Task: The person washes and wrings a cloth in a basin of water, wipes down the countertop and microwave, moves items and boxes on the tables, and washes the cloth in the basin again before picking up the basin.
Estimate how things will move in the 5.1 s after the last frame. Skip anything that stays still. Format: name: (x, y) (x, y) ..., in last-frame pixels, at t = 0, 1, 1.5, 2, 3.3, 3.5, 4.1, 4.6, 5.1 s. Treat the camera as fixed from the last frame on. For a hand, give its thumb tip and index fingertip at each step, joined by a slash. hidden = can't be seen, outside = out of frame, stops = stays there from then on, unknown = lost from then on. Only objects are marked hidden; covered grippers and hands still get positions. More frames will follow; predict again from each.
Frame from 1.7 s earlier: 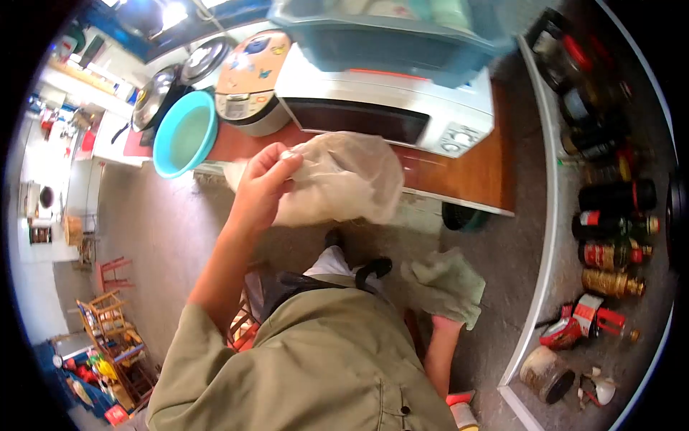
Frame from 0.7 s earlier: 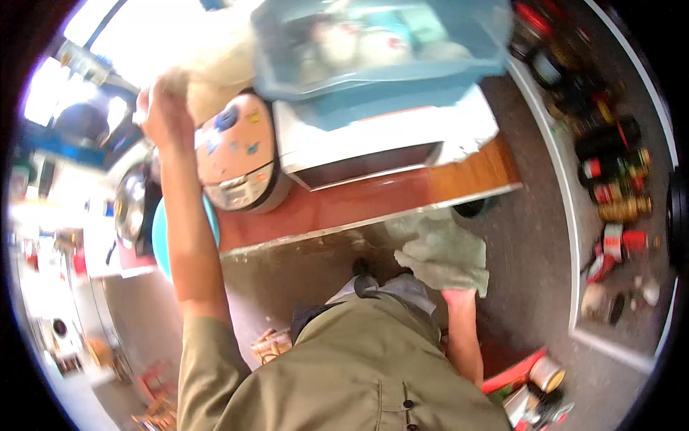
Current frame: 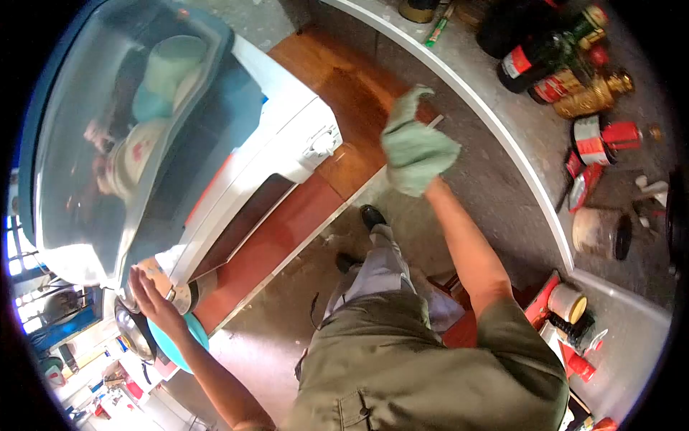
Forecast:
green cleaning cloth: (417, 148) (280, 65) (279, 60) (299, 55) (462, 180) (463, 154) (376, 182) (373, 156) (348, 110)
left hand: (142, 281)/(131, 269) (173, 278)/(162, 279) (166, 309)/(163, 309) (173, 296)/(166, 292) (170, 255)/(157, 255) (168, 277)/(161, 269) (292, 319)/(287, 311) (297, 306)/(291, 299) (239, 239)/(240, 232)
right hand: (389, 154)/(397, 128) (279, 88)/(267, 73) (265, 72)/(258, 67) (306, 58)/(303, 51) (484, 170)/(487, 167) (481, 150)/(493, 143) (327, 187)/(323, 167) (356, 173)/(342, 156) (322, 90)/(317, 86)

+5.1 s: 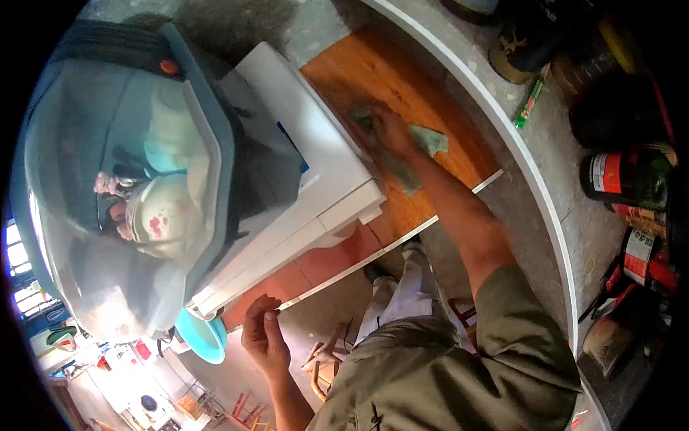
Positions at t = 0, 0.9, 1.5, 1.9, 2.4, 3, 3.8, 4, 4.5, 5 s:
cream plastic bag: hidden hidden hidden hidden hidden hidden (129, 280) (129, 280) (124, 273) (169, 382)
green cleaning cloth: (401, 149) (356, 117) (330, 97) (375, 100) (430, 110) (437, 164) (264, 275) (264, 288) (279, 289) (279, 289)
left hand: (267, 314)/(268, 301) (315, 270)/(260, 247) (315, 271)/(261, 249) (309, 267)/(261, 247) (307, 265)/(262, 246) (314, 318)/(282, 297) (232, 358)/(221, 347) (198, 345)/(179, 334) (116, 283)/(114, 272) (159, 390)/(153, 380)
right hand: (373, 122)/(368, 113) (352, 99)/(340, 105) (293, 70)/(300, 81) (349, 117)/(345, 103) (435, 127)/(432, 112) (432, 192)/(433, 171) (275, 287)/(262, 277) (274, 299)/(259, 292) (282, 351)/(279, 340) (199, 396)/(173, 358)

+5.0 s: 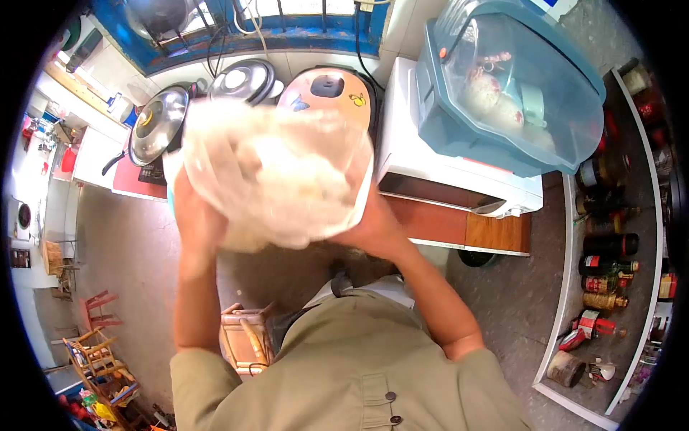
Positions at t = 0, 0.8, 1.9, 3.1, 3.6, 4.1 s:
cream plastic bag: (274, 172) (494, 262) hidden (532, 147) stops
green cleaning cloth: (375, 216) (375, 216) (375, 216) (453, 368) (414, 407) (401, 411)
left hand: (222, 164)/(227, 143) (427, 252)/(428, 240) (404, 244)/(392, 220) (468, 384)/(464, 379) outside outside
right hand: (324, 232)/(348, 156) (520, 270)/(524, 261) (543, 140)/(556, 128) (470, 382)/(469, 374) outside/(428, 423) outside

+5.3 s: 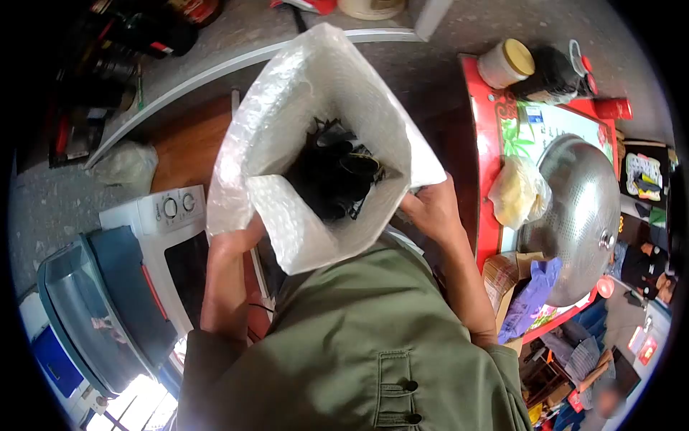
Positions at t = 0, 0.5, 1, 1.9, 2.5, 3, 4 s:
green cleaning cloth: hidden hidden (257, 161) (330, 161) (366, 171) (417, 200) (432, 334)
white padded mailer bag: (321, 151) (309, 161) (184, 141) (145, 160) (120, 171) stops
small bag of yellow food: (519, 192) (519, 192) (519, 192) (519, 192) (519, 192) (519, 192) (534, 199)
left hand: (258, 187)/(264, 156) (215, 178)/(217, 134) (140, 178)/(136, 160) (98, 163)/(102, 165) (167, 140)/(163, 136) (204, 152)/(198, 152) (535, 234)/(531, 229)
right hand: (389, 186)/(391, 160) (349, 166)/(348, 140) (233, 151)/(238, 139) (321, 148)/(322, 137) (366, 147)/(366, 139) (430, 184)/(428, 177) (469, 337)/(469, 332)

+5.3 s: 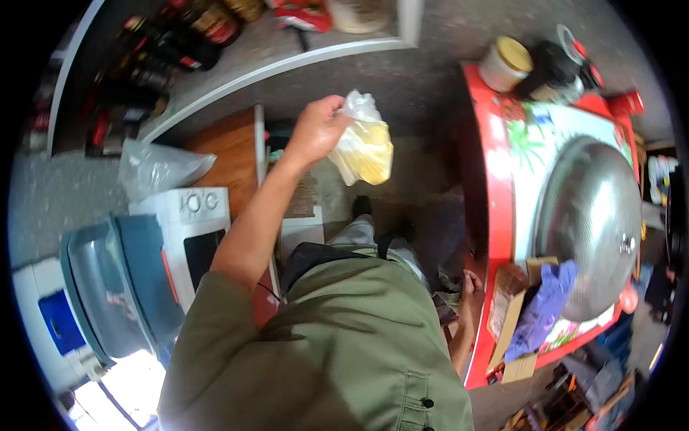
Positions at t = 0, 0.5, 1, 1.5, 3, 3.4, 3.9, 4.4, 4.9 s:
green cleaning cloth: (448, 298) (423, 255) (452, 317) (469, 353) hidden (254, 151) (251, 148) (248, 145) (278, 216)
small bag of yellow food: (363, 143) (216, 162) (218, 172) stops
cardboard box with purple bag: (530, 315) (530, 315) (530, 315) (530, 318) (233, 142) (210, 140) (202, 141) (198, 143) (209, 136)
left hand: (352, 117)/(355, 112) (195, 150)/(196, 151) (333, 153)/(330, 140) (547, 273)/(544, 276) (199, 153)/(196, 145) (175, 144)/(175, 145) (187, 144)/(180, 134) (213, 144)/(203, 134) (270, 210)/(286, 202)
right hand: (467, 276)/(465, 274) (449, 242)/(445, 240) (484, 319)/(478, 316) (512, 376)/(511, 362) (259, 141)/(275, 128) (225, 126)/(246, 112) (224, 126)/(248, 119) (236, 135)/(257, 126) (260, 198)/(251, 195)

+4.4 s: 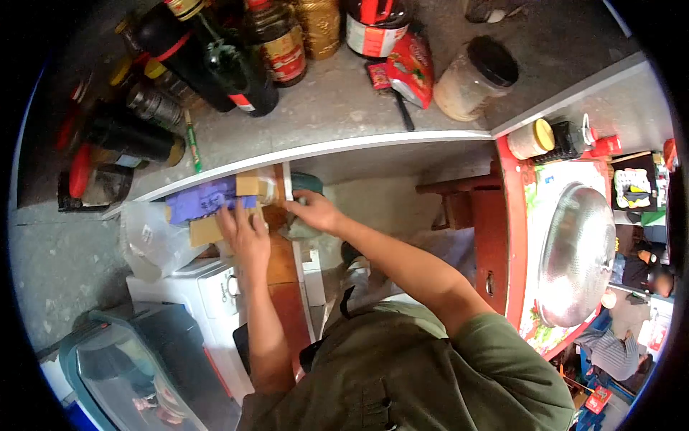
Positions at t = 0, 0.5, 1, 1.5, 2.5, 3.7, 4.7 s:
green cleaning cloth: (297, 215) (352, 297) (368, 373) (371, 376) (419, 359) outside outside
cardboard box with purple bag: (221, 205) (233, 196) (233, 196) (233, 196) (233, 196) (233, 196) hidden
left hand: (255, 214)/(239, 200) (332, 287)/(344, 275) (350, 385)/(355, 367) (353, 385)/(355, 367) (415, 376)/(400, 347) outside outside
right hand: (288, 205)/(301, 189) (348, 288)/(333, 284) (455, 232)/(455, 216) (502, 178)/(516, 169) (396, 146)/(391, 137) outside outside

